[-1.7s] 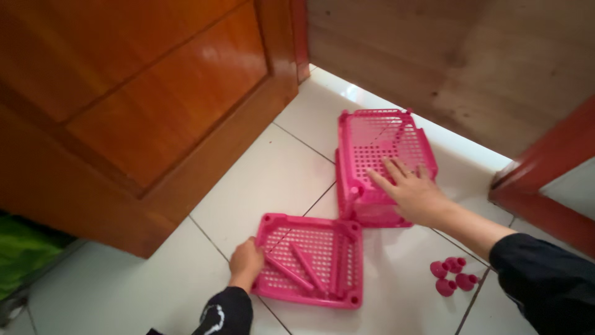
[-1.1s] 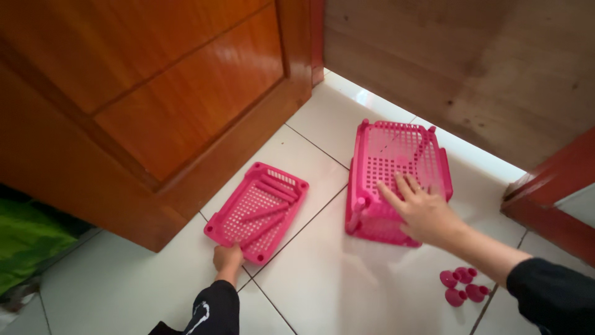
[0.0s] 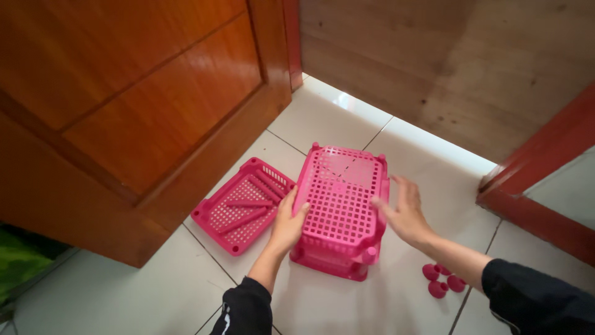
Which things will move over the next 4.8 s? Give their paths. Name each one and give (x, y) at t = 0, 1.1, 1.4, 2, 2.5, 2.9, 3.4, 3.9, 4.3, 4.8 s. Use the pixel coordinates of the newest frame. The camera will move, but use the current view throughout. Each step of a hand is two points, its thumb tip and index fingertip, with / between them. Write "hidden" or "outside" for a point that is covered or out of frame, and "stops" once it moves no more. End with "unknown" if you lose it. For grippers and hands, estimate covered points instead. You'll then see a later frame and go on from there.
pink perforated tray with corner holes: (341, 197) (311, 194) (328, 200) (332, 196) (319, 227) (333, 244) (342, 251) (347, 244) (346, 239) (334, 216)
pink perforated tray with capped corners: (329, 262) (374, 187) (391, 184) (397, 184) (381, 204) (410, 250) (422, 263) (425, 255) (426, 250) (410, 180)
pink plastic rod: hidden (366, 208) (382, 212) (386, 226) (377, 252) (379, 300) (388, 321) (392, 315) (391, 309) (396, 269)
pink plastic rod: hidden (336, 135) (350, 137) (354, 137) (334, 156) (353, 178) (386, 190) (390, 182) (393, 177) (387, 193)
pink plastic rod: hidden (328, 181) (347, 181) (350, 173) (336, 188) (360, 204) (376, 211) (368, 194) (361, 172) (352, 145)
pink plastic rod: hidden (352, 255) (377, 253) (369, 250) hidden hidden hidden (381, 293) (379, 282) (373, 244)
left hand: (308, 205)/(295, 186) (317, 208)/(306, 181) (345, 241)/(347, 199) (350, 246)/(350, 217) (322, 189)/(299, 162) (326, 220)/(331, 189) (344, 230)/(350, 199) (343, 229)/(350, 192) (345, 227)/(351, 190) (310, 176)/(311, 173)
right hand: (376, 199)/(394, 176) (338, 220)/(345, 216) (347, 227)/(354, 217) (356, 242)/(368, 229) (353, 274)/(358, 259) (366, 167)/(361, 147) (357, 191)/(360, 188) (359, 184)/(366, 178) (358, 181)/(367, 173) (352, 218)/(346, 195)

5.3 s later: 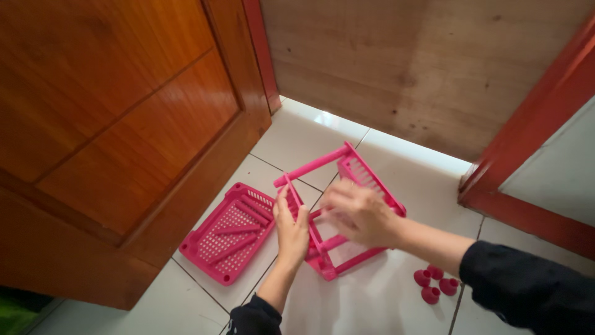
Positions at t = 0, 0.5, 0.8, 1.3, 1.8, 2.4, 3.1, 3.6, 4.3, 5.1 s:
pink perforated tray with corner holes: (303, 228) (314, 221) (316, 228) (314, 232) (316, 232) (340, 219) (329, 219) (309, 247) (307, 247) (291, 218)
pink perforated tray with capped corners: (370, 186) (396, 229) (396, 239) (399, 239) (400, 237) (406, 249) (401, 238) (391, 257) (396, 252) (362, 187)
pink plastic rod: (358, 260) (350, 250) (350, 252) (350, 251) (350, 243) (353, 208) (355, 175) hidden hidden (317, 155)
pink plastic rod: (335, 242) (365, 268) (362, 283) (363, 284) (367, 280) (360, 303) (355, 267) (349, 277) (349, 276) (321, 206)
pink plastic rod: (316, 164) (359, 172) (359, 183) (358, 186) (358, 188) (401, 276) (370, 291) (358, 320) (366, 317) (342, 258)
pink plastic rod: (339, 221) (331, 189) hidden hidden hidden (376, 170) (376, 165) (352, 188) (352, 190) (326, 225)
left hand: (304, 205)/(286, 182) (326, 222)/(317, 186) (327, 221)/(315, 193) (325, 224)/(316, 194) (322, 227)/(314, 197) (343, 277)/(338, 259) (339, 248)/(316, 204) (320, 249)/(297, 202) (317, 248)/(293, 206) (288, 226)/(255, 204)
right hand: (327, 216)/(326, 209) (327, 181)/(337, 176) (327, 192)/(330, 185) (325, 198)/(334, 188) (331, 181)/(336, 188) (377, 180)/(379, 164) (355, 166)/(361, 162) (319, 197)/(325, 188) (323, 201)/(331, 190) (326, 230)/(338, 221)

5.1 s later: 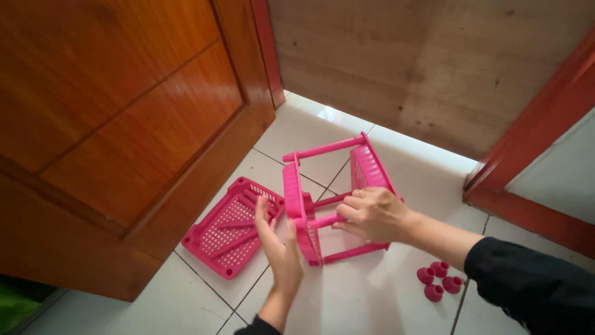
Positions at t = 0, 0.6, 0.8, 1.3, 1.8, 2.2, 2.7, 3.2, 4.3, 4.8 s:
pink perforated tray with corner holes: (300, 212) (311, 213) (316, 217) (306, 216) (289, 221) (300, 226) (298, 256) (292, 257) stops
pink perforated tray with capped corners: (372, 181) (392, 218) (395, 224) (407, 219) (414, 203) (423, 195) (427, 187) (377, 207) (350, 222) (343, 218)
pink plastic rod: (327, 149) (329, 168) (358, 169) (363, 168) (391, 145) (417, 129) (446, 115) (429, 181) (419, 219) (411, 211)
pink plastic rod: (330, 200) (338, 199) (338, 199) (336, 194) (352, 157) (374, 131) (389, 126) (364, 150) (350, 152) (347, 149)
pink plastic rod: (351, 252) (354, 253) (355, 253) (357, 253) (358, 217) (358, 192) (346, 175) (310, 174) (291, 175) (287, 166)
pink plastic rod: (335, 220) (363, 255) (369, 263) (380, 266) (385, 239) (390, 226) (391, 210) (345, 215) (331, 246) (322, 239)
left hand: (297, 220)/(264, 197) (324, 232)/(294, 199) (330, 238)/(297, 205) (312, 236)/(287, 202) (257, 234)/(244, 214) (271, 265)/(261, 252) (281, 300)/(264, 287) (297, 294)/(263, 287) (344, 263)/(345, 256) (335, 255)/(335, 249)
right hand: (335, 225)/(347, 215) (337, 161)/(334, 145) (325, 180)/(327, 173) (324, 177)/(336, 171) (357, 146)/(369, 146) (394, 119)/(401, 119) (428, 101)/(437, 106) (431, 139)/(421, 151) (415, 178)/(429, 207) (419, 177)/(411, 197)

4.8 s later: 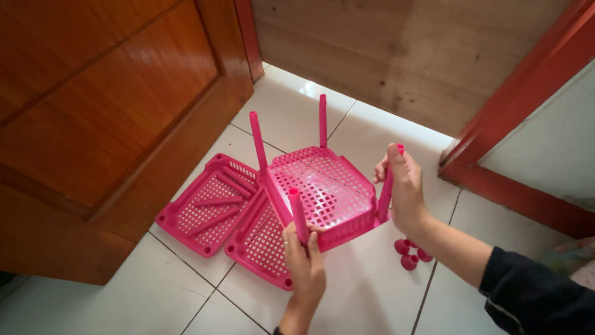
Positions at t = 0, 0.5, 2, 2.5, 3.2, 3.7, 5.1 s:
pink perforated tray with capped corners: (320, 194) (323, 191) (252, 182) (265, 186) (289, 198) (294, 202) (273, 199)
pink plastic rod: (389, 183) (382, 179) (368, 162) (305, 229) stops
pink plastic rod: (323, 121) (327, 118) (227, 101) (251, 104) (316, 109) (364, 126) hidden
pink plastic rod: (258, 140) (262, 140) (166, 153) (182, 143) (234, 119) (280, 114) (295, 109)
pink plastic rod: (298, 216) (278, 209) (204, 221) (210, 222) (208, 220) (197, 190) (184, 169)
left hand: (312, 232)/(312, 226) (297, 228)/(299, 221) (241, 230)/(241, 221) (241, 235)/(242, 225) (235, 242)/(237, 227) (216, 224)/(205, 210) (209, 234)/(225, 222)
right hand: (396, 149)/(389, 169) (384, 140)/(379, 172) (363, 149)/(361, 152) (323, 208)/(317, 205) (323, 121)/(337, 102) (351, 113)/(352, 129) (340, 157)/(347, 144)

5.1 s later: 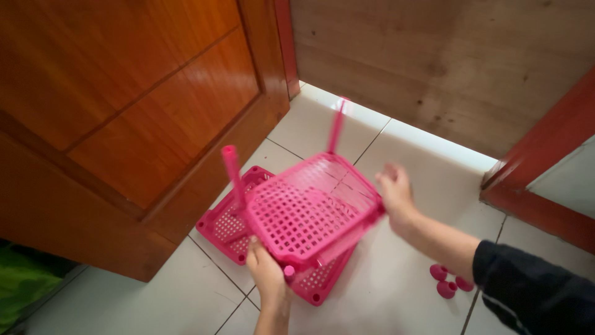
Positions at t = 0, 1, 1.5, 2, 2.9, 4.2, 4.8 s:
pink perforated tray with capped corners: (311, 210) (305, 197) (307, 204) (328, 216) (350, 224) (377, 238) (279, 215)
pink plastic rod: (337, 127) (419, 160) hidden hidden (297, 235) stops
pink plastic rod: (234, 177) (209, 165) (217, 172) (281, 160) (354, 168) (384, 164) (388, 152)
left hand: (251, 238)/(265, 228) (242, 231)/(256, 219) (243, 235)/(259, 219) (275, 232)/(290, 225) (325, 243)/(336, 229) (348, 247)/(361, 238) (236, 238)/(254, 227)
right hand: (380, 175)/(387, 163) (417, 154)/(411, 164) (370, 191)/(361, 188) (374, 133)/(367, 137) (377, 111)/(388, 159) (402, 116)/(400, 167) (393, 108)/(395, 121)

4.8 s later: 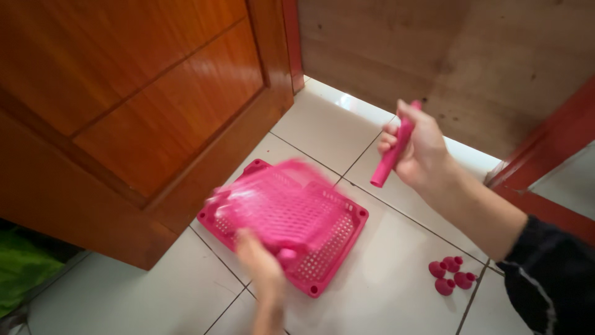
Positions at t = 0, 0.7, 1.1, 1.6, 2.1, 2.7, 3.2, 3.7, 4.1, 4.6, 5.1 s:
pink perforated tray with corner holes: (321, 242) (321, 242) (321, 242) (321, 242) (319, 234) (321, 235) (322, 242) (350, 203) (372, 208) (371, 207) (379, 205)
pink perforated tray with capped corners: (282, 207) (305, 190) (357, 205) (412, 196) (420, 198) (407, 194) (407, 194) (421, 200) (358, 254) (368, 249) (364, 237)
pink plastic rod: (285, 215) (285, 215) (285, 215) (285, 215) (285, 215) (296, 215) (298, 219) (328, 182) (351, 186) stops
pink plastic rod: (292, 219) (292, 219) (292, 219) (292, 219) (292, 219) (302, 222) (305, 227) (329, 192) (352, 195) (349, 194) (354, 194)
pink plastic rod: (299, 227) (299, 227) (299, 227) (299, 227) (299, 227) (310, 221) hidden hidden hidden hidden hidden
pink plastic rod: (396, 144) (334, 221) (334, 221) (334, 221) (334, 221) (336, 228) (337, 231) (342, 212) (364, 219) (362, 213) (372, 211)
left hand: (239, 228)/(256, 218) (322, 246)/(308, 241) (349, 261)/(347, 253) (360, 277)/(357, 247) (329, 284)/(342, 267) (325, 285)/(330, 268) (289, 274)/(279, 263) (318, 232)/(311, 224) (340, 230)/(330, 224) (340, 242)/(318, 232) (272, 240)/(261, 224)
right hand: (400, 102)/(402, 115) (379, 158)/(364, 174) (389, 215)/(383, 211) (435, 220)/(432, 218) (432, 219)/(428, 216) (412, 231)/(418, 223) (404, 226)/(408, 221) (404, 258)/(393, 236) (391, 265)/(380, 255) (379, 274)/(368, 245) (401, 236)/(399, 221)

